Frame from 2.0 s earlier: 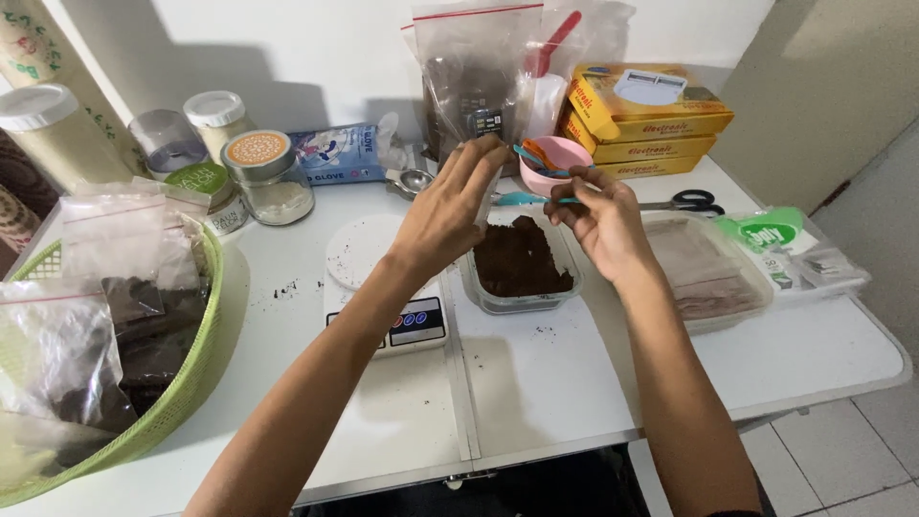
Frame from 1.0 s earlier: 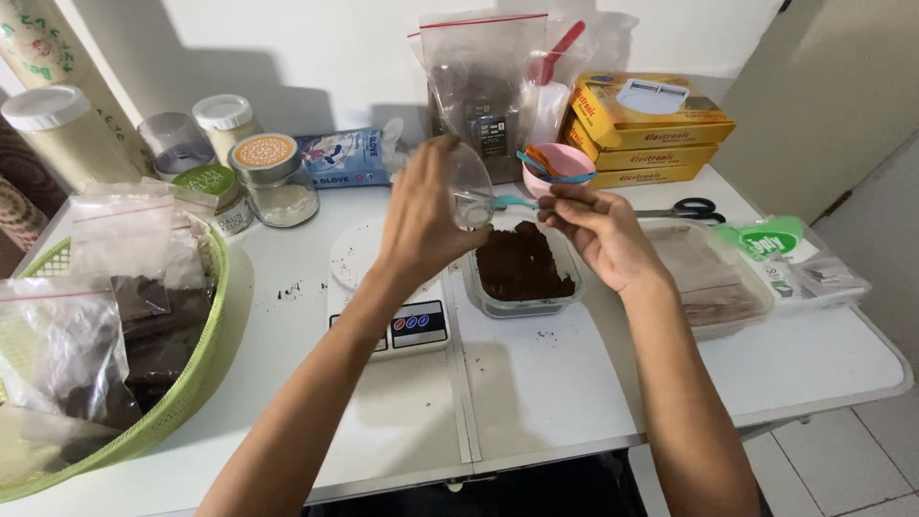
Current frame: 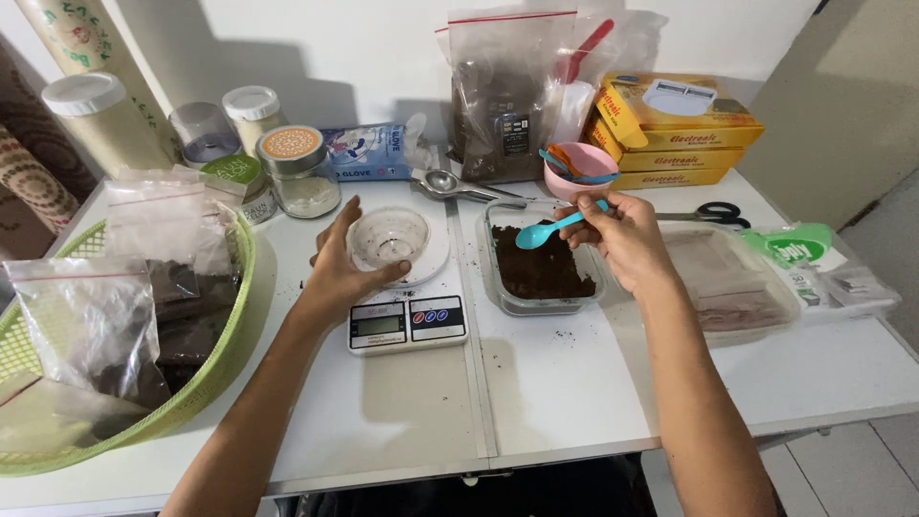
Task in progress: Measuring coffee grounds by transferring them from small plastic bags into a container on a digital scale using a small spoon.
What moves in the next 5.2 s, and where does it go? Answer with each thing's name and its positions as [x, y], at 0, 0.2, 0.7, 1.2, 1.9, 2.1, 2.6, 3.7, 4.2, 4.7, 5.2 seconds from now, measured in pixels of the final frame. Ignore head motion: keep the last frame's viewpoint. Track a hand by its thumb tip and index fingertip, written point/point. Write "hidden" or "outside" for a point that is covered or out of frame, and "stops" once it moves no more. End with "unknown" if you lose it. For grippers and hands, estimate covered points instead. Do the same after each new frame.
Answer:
turquoise plastic spoon: [559, 224] [561, 226] [559, 229] [560, 231] [563, 228] [567, 228] [556, 253] [579, 232] [575, 227] [552, 199] [439, 197]
left hand: [411, 271]/[350, 206] [401, 284]/[335, 218] [404, 280]/[347, 218] [427, 319]/[335, 224] [348, 227]/[327, 230] [325, 222]/[336, 222] [300, 223]/[339, 236] [324, 264]/[319, 244] [322, 259]/[322, 245] [321, 262]/[325, 251] [316, 265]/[323, 256]
right hand: [579, 199]/[570, 199] [582, 198]/[570, 201] [580, 201]/[570, 203] [579, 200]/[569, 204] [581, 199]/[571, 203] [576, 202]/[569, 205] [551, 236]/[542, 236] [590, 210]/[581, 212] [588, 207]/[578, 207] [565, 174]/[557, 174] [450, 170]/[442, 169]

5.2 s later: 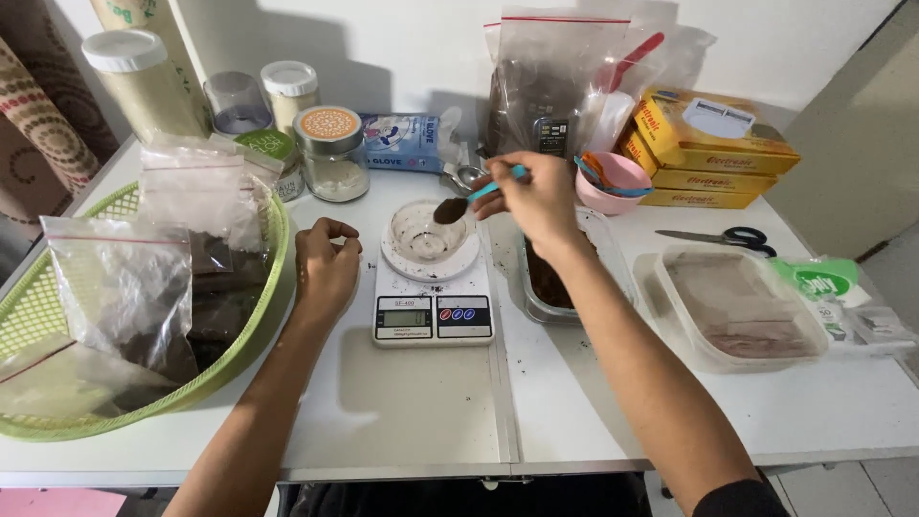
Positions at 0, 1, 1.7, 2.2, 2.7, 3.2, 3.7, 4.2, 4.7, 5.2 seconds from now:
turquoise plastic spoon: [480, 192] [605, 204] [583, 253] [586, 248] [603, 231] [603, 235] [601, 223] [603, 224] [529, 186] [446, 200]
left hand: [347, 248]/[353, 240] [341, 224]/[360, 236] [339, 222]/[362, 239] [340, 222]/[360, 237] [332, 223]/[339, 226] [333, 222]/[342, 227] [346, 230]/[358, 234] [346, 235]/[355, 241] [343, 239]/[358, 248] [343, 239]/[358, 248]
right hand: [496, 166]/[486, 164] [628, 179]/[621, 177] [589, 240]/[575, 243] [591, 233]/[574, 234] [617, 215]/[603, 208] [615, 221]/[602, 216] [615, 205]/[602, 200] [620, 205]/[608, 198] [548, 166]/[533, 162] [446, 191]/[434, 193]

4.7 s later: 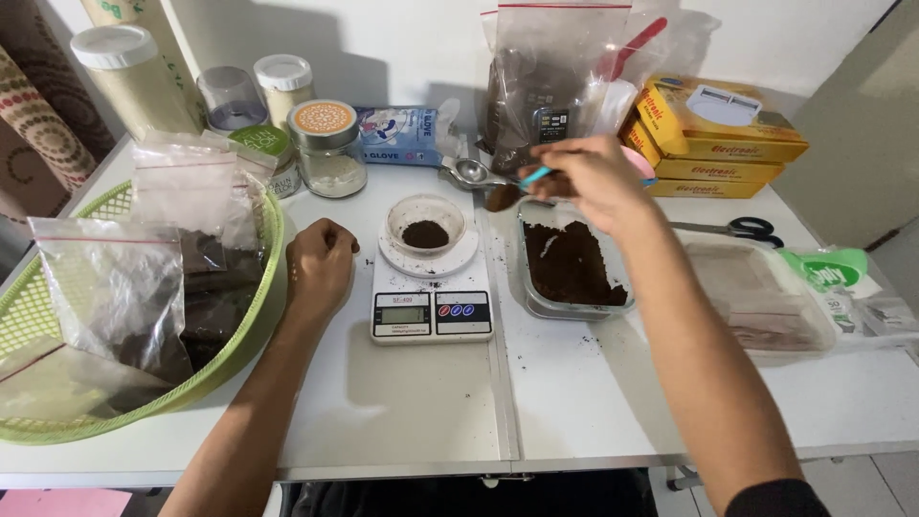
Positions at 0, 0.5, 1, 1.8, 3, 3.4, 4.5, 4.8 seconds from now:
turquoise plastic spoon: [528, 180] [442, 196] [555, 181] [593, 258] [605, 238] [597, 207] [447, 201] [444, 200]
right hand: [548, 159]/[532, 155] [442, 186]/[430, 188] [573, 160]/[561, 153] [588, 238]/[581, 246] [617, 212]/[607, 218] [609, 181]/[597, 184] [440, 191]/[434, 196] [442, 186]/[433, 191]

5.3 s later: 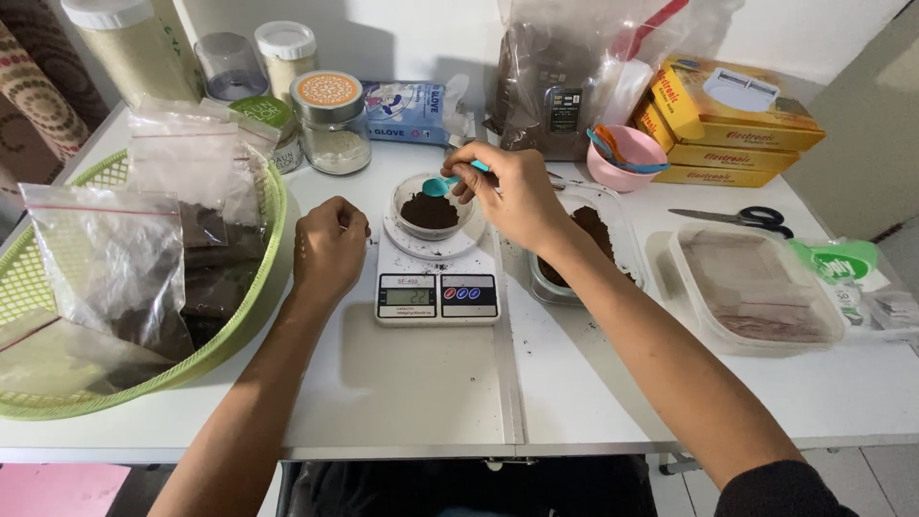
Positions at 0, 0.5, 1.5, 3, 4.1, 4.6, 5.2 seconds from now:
turquoise plastic spoon: [455, 178] [455, 193] [502, 168] [472, 174] [476, 176] [487, 174] [489, 174]
left hand: [352, 217]/[363, 223] [352, 216]/[365, 224] [352, 215]/[366, 224] [352, 217]/[368, 227] [350, 217]/[355, 240] [351, 215]/[355, 236] [355, 217]/[356, 228]
right hand: [454, 162]/[443, 168] [459, 166]/[447, 171] [529, 140]/[524, 131] [483, 150]/[473, 149] [492, 147]/[479, 146] [504, 145]/[493, 142] [509, 151]/[499, 147]

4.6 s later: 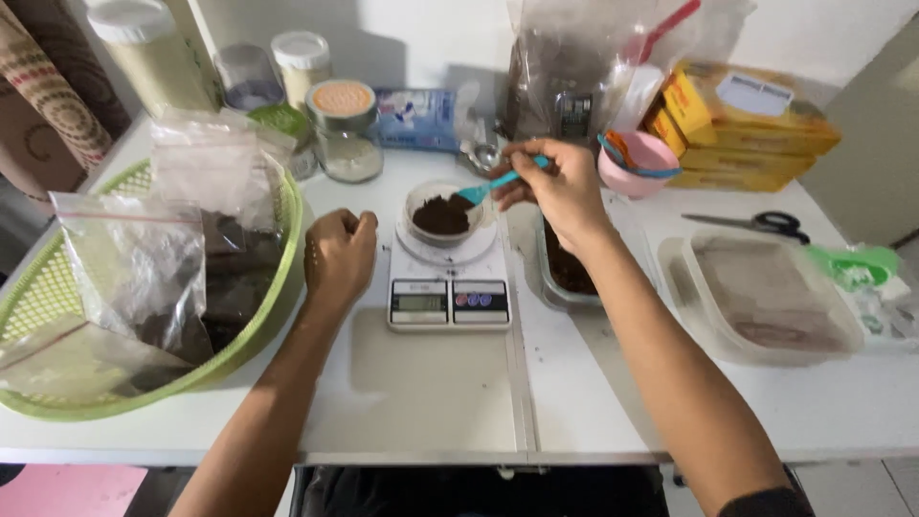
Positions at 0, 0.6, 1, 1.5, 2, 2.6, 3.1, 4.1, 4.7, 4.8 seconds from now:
turquoise plastic spoon: [498, 182] [500, 182] [581, 189] [654, 237] [653, 276] [663, 278] stops
small clear zip bag: hidden hidden hidden hidden hidden hidden [758, 295] [787, 232] [517, 245] [489, 244]
left hand: [364, 223]/[368, 243] [368, 225]/[369, 236] [366, 222]/[370, 230] [360, 225]/[367, 235] [348, 212]/[371, 236] [341, 205]/[371, 239] [350, 197]/[374, 232] [429, 213]/[423, 212] [500, 245]/[526, 196] [484, 228]/[501, 197]
right hand: [515, 154]/[504, 151] [520, 160]/[510, 156] [600, 168]/[589, 163] [648, 224]/[640, 221] [647, 263]/[645, 251] [671, 255]/[686, 237] [789, 316]/[776, 304] [845, 225]/[841, 215] [534, 222]/[507, 207] [521, 217]/[492, 203]

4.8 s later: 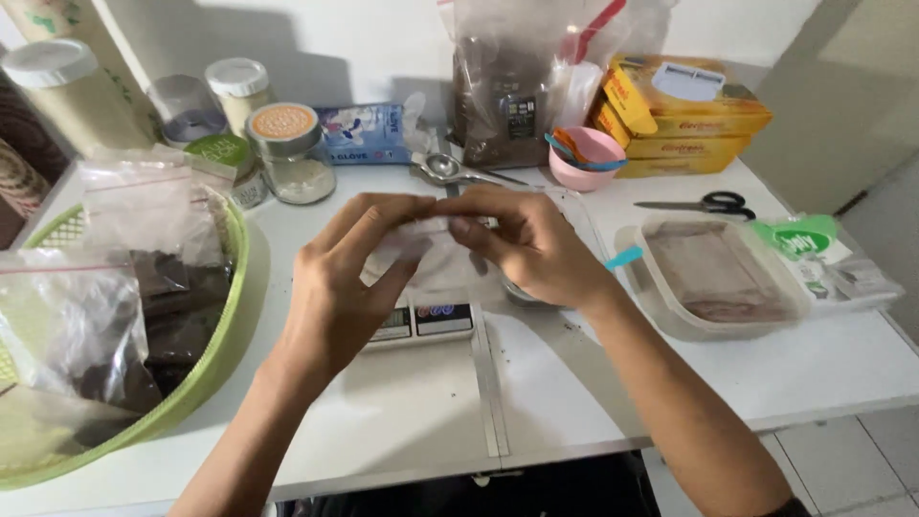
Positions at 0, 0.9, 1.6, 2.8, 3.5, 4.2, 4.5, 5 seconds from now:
turquoise plastic spoon: [612, 263] [612, 263] [612, 263] [612, 263] [612, 263] [612, 263] [612, 263] [593, 254]
small clear zip bag: [428, 256] [409, 263] [407, 263] [409, 302] [406, 292] [392, 268] [365, 237] [325, 230]
left hand: [419, 241]/[429, 209] [409, 242]/[385, 247] [423, 264]/[406, 238] [432, 352]/[442, 259] [433, 335]/[438, 258] [421, 300]/[416, 230] [401, 267]/[386, 209] [366, 243]/[340, 199]
right hand: [453, 226]/[426, 215] [427, 230]/[416, 220] [414, 270]/[402, 258] [461, 283]/[431, 324] [425, 306]/[408, 284] [506, 209]/[493, 194] [590, 237]/[619, 221] [590, 244]/[600, 242]

